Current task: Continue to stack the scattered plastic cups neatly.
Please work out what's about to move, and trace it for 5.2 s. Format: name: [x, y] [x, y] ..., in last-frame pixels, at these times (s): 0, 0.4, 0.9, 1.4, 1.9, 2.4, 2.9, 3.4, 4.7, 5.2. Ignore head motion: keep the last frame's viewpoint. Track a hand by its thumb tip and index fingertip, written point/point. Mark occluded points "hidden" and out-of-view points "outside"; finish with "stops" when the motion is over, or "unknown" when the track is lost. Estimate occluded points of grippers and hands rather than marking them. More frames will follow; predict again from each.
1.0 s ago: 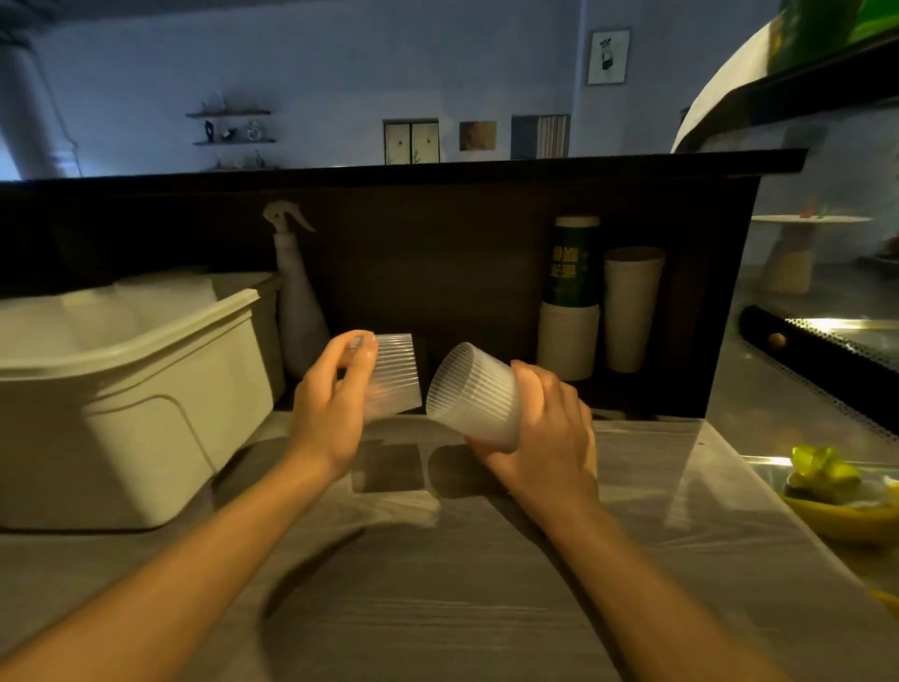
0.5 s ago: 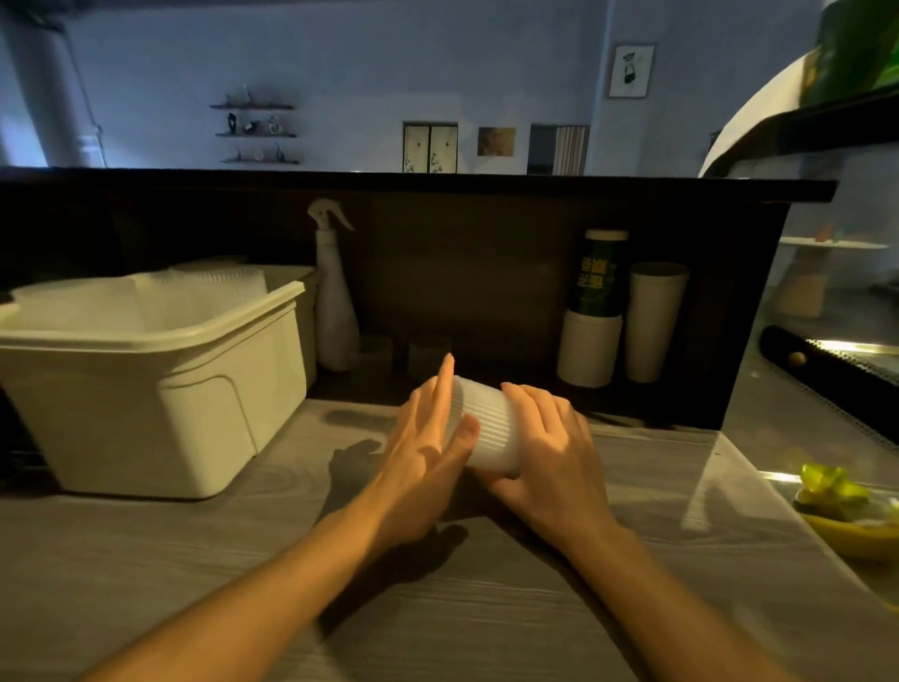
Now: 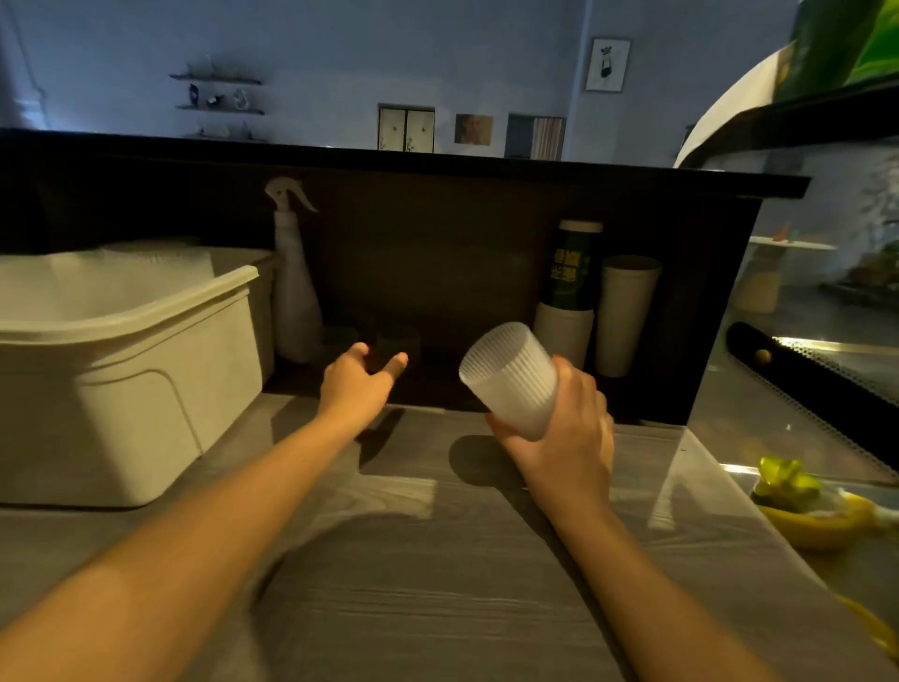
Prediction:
stack of ribbed translucent plastic cups: [513, 378] [504, 378] [504, 377] [493, 386] [467, 416] [471, 392] [472, 388] [474, 385] [469, 405] [500, 380]
ribbed clear plastic cup: [398, 346] [398, 346] [401, 337] [381, 359] [412, 392] hidden hidden hidden hidden hidden
left hand: [402, 353]/[382, 364] [430, 342]/[376, 332] [404, 342]/[373, 328] [348, 324]/[360, 328] [405, 364]/[409, 340] [414, 361]/[393, 322] [366, 342]/[314, 350] [363, 338]/[313, 332] [467, 435]/[445, 336] [381, 350]/[336, 335]
right hand: [489, 417]/[552, 357] [483, 416]/[545, 356] [483, 415]/[546, 353] [478, 429]/[531, 358] [449, 459]/[488, 377] [462, 439]/[510, 370] [463, 432]/[512, 364] [463, 430]/[513, 361] [444, 444]/[494, 372] [477, 418]/[539, 355]

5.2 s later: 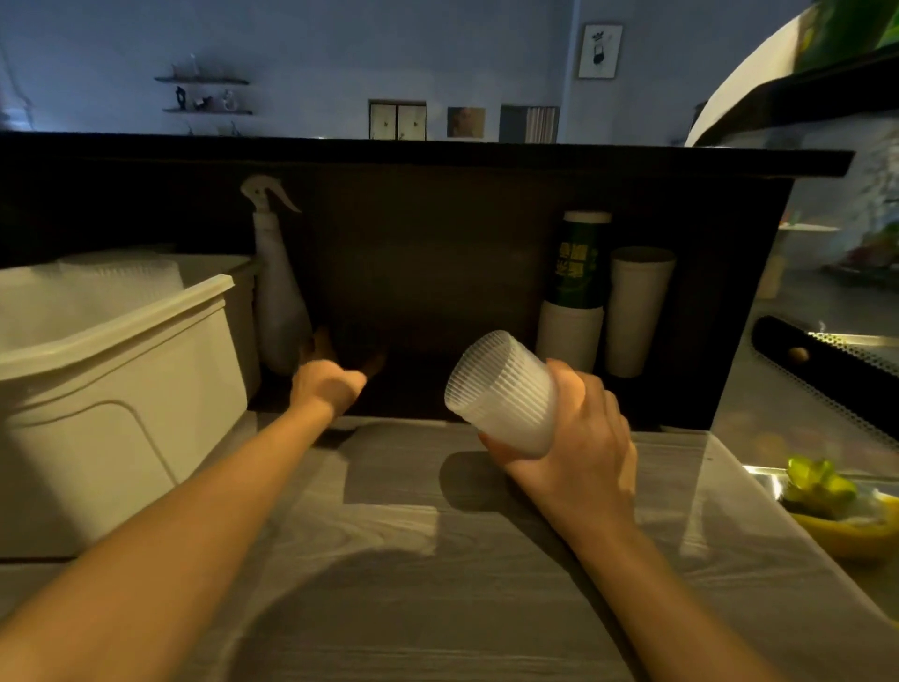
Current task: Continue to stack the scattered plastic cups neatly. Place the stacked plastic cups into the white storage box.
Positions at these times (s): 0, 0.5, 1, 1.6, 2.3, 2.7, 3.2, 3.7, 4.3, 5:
stack of ribbed translucent plastic cups: [506, 392] [492, 398] [495, 395] [492, 413] [483, 410] [490, 239] outside outside [27, 243] [21, 305]
ribbed clear plastic cup: [360, 346] [360, 346] [381, 332] [433, 390] hidden hidden hidden hidden hidden hidden
left hand: [374, 359]/[326, 343] [390, 338]/[335, 319] [378, 329]/[355, 313] [424, 381]/[423, 315] [418, 379]/[406, 327] [406, 158]/[455, 247] outside outside outside outside
right hand: [482, 436]/[549, 364] [486, 447]/[538, 368] [486, 444]/[539, 364] [473, 460]/[527, 375] [467, 476]/[535, 375] [458, 292]/[522, 239] outside outside outside/[84, 272] outside/[99, 305]

